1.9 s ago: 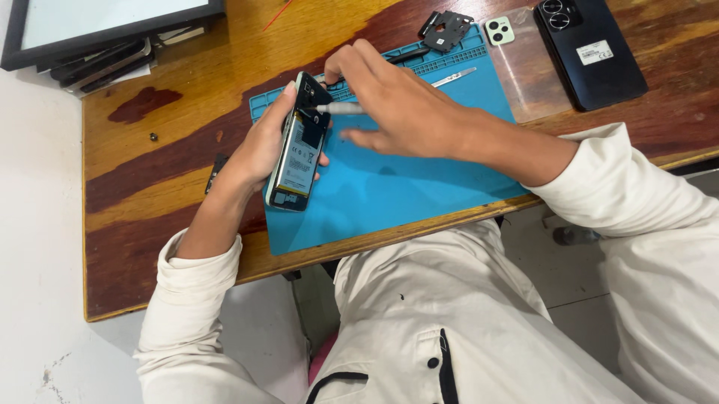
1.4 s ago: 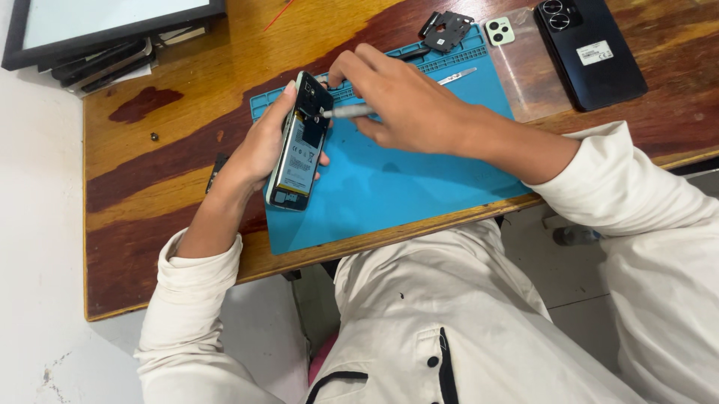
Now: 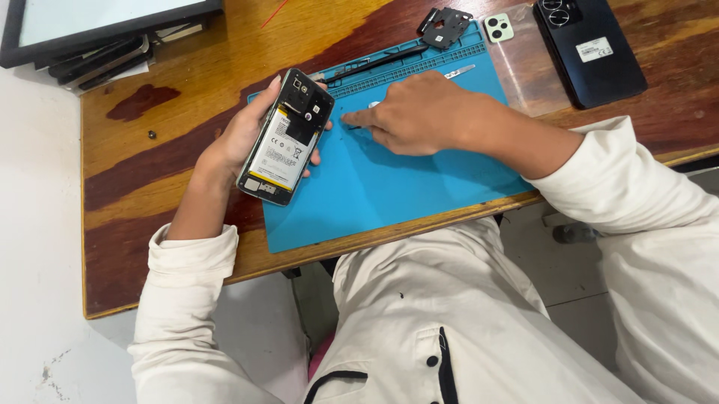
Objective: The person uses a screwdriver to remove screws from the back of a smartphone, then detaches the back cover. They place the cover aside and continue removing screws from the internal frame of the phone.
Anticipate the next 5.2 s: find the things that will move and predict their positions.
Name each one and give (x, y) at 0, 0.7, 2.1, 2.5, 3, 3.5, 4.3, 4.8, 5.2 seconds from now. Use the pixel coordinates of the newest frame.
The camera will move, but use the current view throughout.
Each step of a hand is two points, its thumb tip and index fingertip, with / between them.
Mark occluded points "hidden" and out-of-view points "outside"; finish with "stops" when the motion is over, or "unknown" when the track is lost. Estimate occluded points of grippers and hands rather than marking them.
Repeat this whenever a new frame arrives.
opened smartphone with exposed battery: (286, 137) (286, 138) (288, 139) (289, 139) (289, 138) (287, 140) (288, 139) (277, 142) (274, 146)
silver precision screwdriver: (373, 108) (359, 104) (359, 105) (362, 104) (350, 86) (335, 99) (337, 93) (352, 104) (351, 80)
left hand: (275, 74)/(328, 87) (278, 75)/(330, 88) (280, 79)/(329, 94) (281, 80)/(327, 97) (280, 81)/(326, 99) (279, 77)/(329, 106) (281, 78)/(327, 110) (275, 81)/(315, 109) (275, 84)/(317, 98)
right hand: (378, 130)/(346, 118) (360, 108)/(364, 96) (361, 132)/(355, 79) (375, 125)/(359, 77) (350, 109)/(354, 96) (335, 109)/(341, 102) (337, 115)/(344, 105) (361, 120)/(360, 109) (347, 90)/(351, 80)

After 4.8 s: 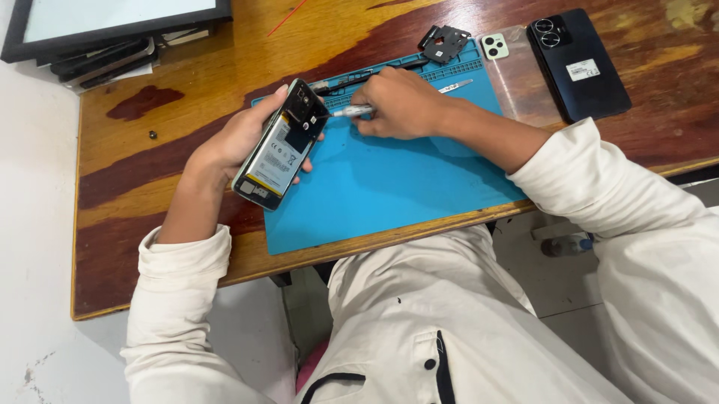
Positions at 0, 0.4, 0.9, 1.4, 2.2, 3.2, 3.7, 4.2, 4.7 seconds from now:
opened smartphone with exposed battery: (282, 145) (279, 148) (281, 151) (291, 154) (289, 152) (301, 163) stops
silver precision screwdriver: (355, 111) (357, 88) (348, 94) (349, 93) (354, 96) (347, 91) (333, 109) (332, 95) (339, 84)
left hand: (284, 85)/(319, 114) (283, 88)/(322, 103) (286, 91)/(324, 113) (299, 98)/(327, 103) (297, 95)/(322, 126) (312, 105)/(338, 141) (312, 111)/(338, 142) (311, 106)/(336, 143) (312, 105)/(336, 134)
right hand: (363, 127)/(362, 117) (353, 97)/(356, 88) (343, 100)/(342, 92) (343, 97)/(366, 95) (356, 108)/(341, 54) (342, 115)/(344, 100) (338, 120)/(341, 109) (333, 116)/(336, 100) (331, 113)/(339, 107)

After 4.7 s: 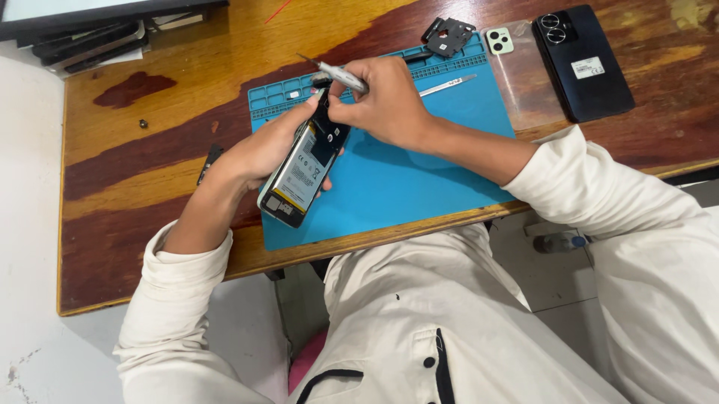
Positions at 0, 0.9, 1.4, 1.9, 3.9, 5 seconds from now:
opened smartphone with exposed battery: (306, 159) (300, 154) (278, 135) (283, 140) (259, 155) (271, 190)
silver precision screwdriver: (340, 75) (344, 74) (353, 105) (337, 119) outside (409, 13)
left hand: (312, 97)/(336, 128) (306, 93)/(333, 121) (277, 72)/(316, 89) (282, 74)/(327, 94) (273, 117)/(264, 95) (225, 158)/(186, 141)
right hand: (332, 106)/(340, 100) (342, 105)/(347, 90) (361, 123)/(364, 113) (339, 133)/(332, 123) (395, 4)/outside (394, 21)/(406, 11)

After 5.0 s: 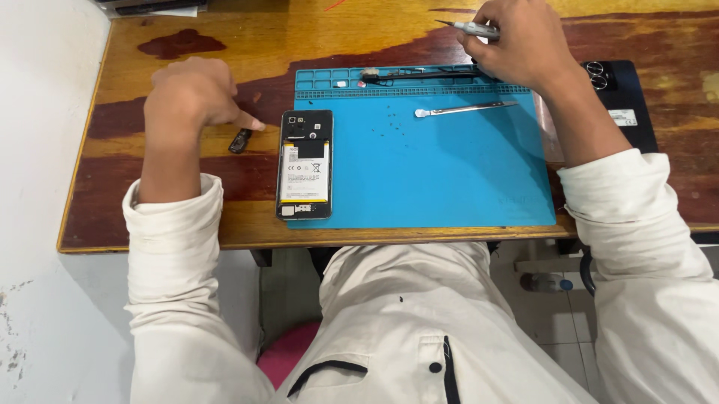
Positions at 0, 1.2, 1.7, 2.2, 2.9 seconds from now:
silver precision screwdriver: (474, 29) (438, 62) (411, 86) (401, 84) (424, 95)
small black speaker module: (240, 140) (380, 119) (400, 115) (384, 106) (404, 121)
left hand: (265, 128)/(230, 103) (395, 96)/(396, 89) (393, 84)/(394, 74) (371, 94)/(370, 86) (363, 98)/(360, 88)
right hand: (459, 34)/(472, 27) (424, 69)/(439, 62) (396, 112)/(400, 103) (396, 95)/(400, 102) (414, 108)/(431, 122)

